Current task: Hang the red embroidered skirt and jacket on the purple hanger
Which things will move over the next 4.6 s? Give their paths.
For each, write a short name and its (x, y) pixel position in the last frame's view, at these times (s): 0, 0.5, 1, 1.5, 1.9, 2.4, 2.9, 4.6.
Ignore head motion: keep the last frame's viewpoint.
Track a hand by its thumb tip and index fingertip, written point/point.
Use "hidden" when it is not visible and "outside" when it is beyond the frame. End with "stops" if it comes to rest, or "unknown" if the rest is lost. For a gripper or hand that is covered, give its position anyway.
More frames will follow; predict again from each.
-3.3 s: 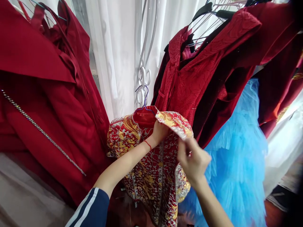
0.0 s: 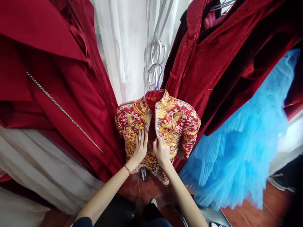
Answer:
left hand: (143, 143)/(147, 133) (137, 145)/(143, 137) (147, 145)/(149, 135) (124, 112)/(115, 104) (122, 108)/(116, 113) (123, 130)/(119, 122) (123, 131)/(116, 130) (163, 145)/(157, 138)
right hand: (156, 140)/(155, 141) (161, 142)/(165, 141) (152, 143)/(151, 142) (193, 116)/(198, 109) (194, 107)/(192, 110) (144, 142)/(148, 138) (134, 156)/(134, 153) (179, 143)/(186, 147)

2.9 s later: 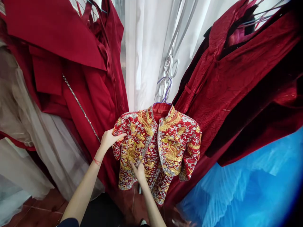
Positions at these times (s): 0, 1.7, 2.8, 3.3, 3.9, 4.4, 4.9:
red and gold embroidered jacket: (158, 139) (157, 136) (152, 139) (152, 138) (152, 140) (153, 138) (154, 136)
left hand: (125, 135)/(120, 133) (164, 161)/(159, 151) (148, 168)/(149, 169) unknown
right hand: (130, 162)/(132, 160) (183, 164)/(191, 172) (182, 114)/(182, 113) (182, 117)/(183, 117) (183, 116)/(184, 115) (179, 132)/(192, 122) (154, 167)/(155, 169)

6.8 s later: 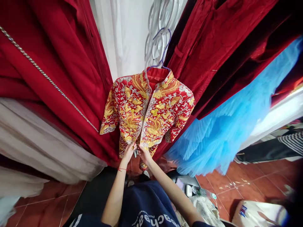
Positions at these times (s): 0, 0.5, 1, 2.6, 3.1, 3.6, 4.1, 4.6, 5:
left hand: (135, 142)/(134, 145) (140, 145)/(139, 143) (150, 148)/(150, 149) (145, 146)/(144, 142) (146, 147)/(145, 146) unknown
right hand: (140, 146)/(140, 146) (147, 147)/(147, 147) (152, 151)/(151, 156) (147, 146)/(148, 153) (146, 145)/(145, 148) (143, 139)/(142, 142) (150, 128)/(149, 130) (155, 103)/(153, 107) (156, 89)/(154, 94)

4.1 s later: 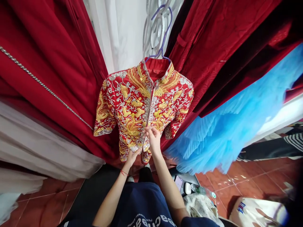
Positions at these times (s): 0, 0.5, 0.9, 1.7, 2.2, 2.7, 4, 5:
red and gold embroidered jacket: (148, 106) (148, 108) (146, 106) (152, 104) (153, 98) (154, 99) (152, 102) (147, 106)
left hand: (141, 149)/(140, 145) (142, 145)/(141, 143) (139, 138)/(139, 138) (112, 81)/(110, 86) (113, 80)/(113, 82) (124, 81)/(118, 82) (117, 93)/(114, 92) (99, 112)/(97, 110)
right hand: (147, 128)/(146, 130) (152, 100)/(150, 104) (153, 84)/(151, 89) (192, 103)/(190, 106) (195, 81)/(193, 77) (182, 74)/(180, 81) (185, 86)/(189, 82) (187, 117)/(186, 116)

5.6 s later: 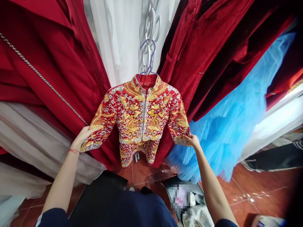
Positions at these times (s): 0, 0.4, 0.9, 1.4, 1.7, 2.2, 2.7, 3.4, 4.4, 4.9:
left hand: (100, 129)/(100, 127) (110, 101)/(105, 93) (117, 90)/(108, 93) (114, 89)/(105, 94) (118, 93)/(109, 99) (130, 88)/(124, 85) (129, 89)/(123, 88) (128, 90)/(122, 85) (142, 159)/(144, 160) (141, 132)/(144, 132)
right hand: (181, 133)/(185, 135) (179, 104)/(182, 99) (167, 94)/(172, 96) (164, 92)/(167, 92) (166, 90)/(168, 87) (165, 87)/(165, 81) (166, 89)/(166, 85) (166, 92)/(166, 84) (159, 154)/(156, 155) (148, 117)/(147, 119)

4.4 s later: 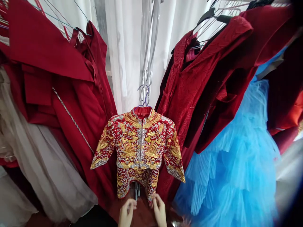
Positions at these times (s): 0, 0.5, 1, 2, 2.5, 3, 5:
red and gold embroidered jacket: (141, 140) (141, 140) (140, 136) (140, 133) (142, 135) (142, 138) (154, 127)
left hand: (135, 194)/(137, 196) (133, 160)/(137, 160) (145, 120)/(143, 120) (136, 137)/(130, 130) (132, 154)/(131, 154) (124, 164)/(122, 168) (116, 111)/(116, 113)
right hand: (154, 190)/(151, 192) (142, 144)/(141, 146) (143, 121)/(142, 127) (139, 149)/(138, 154) (136, 170)/(135, 176) (143, 177)/(142, 176) (178, 125)/(173, 118)

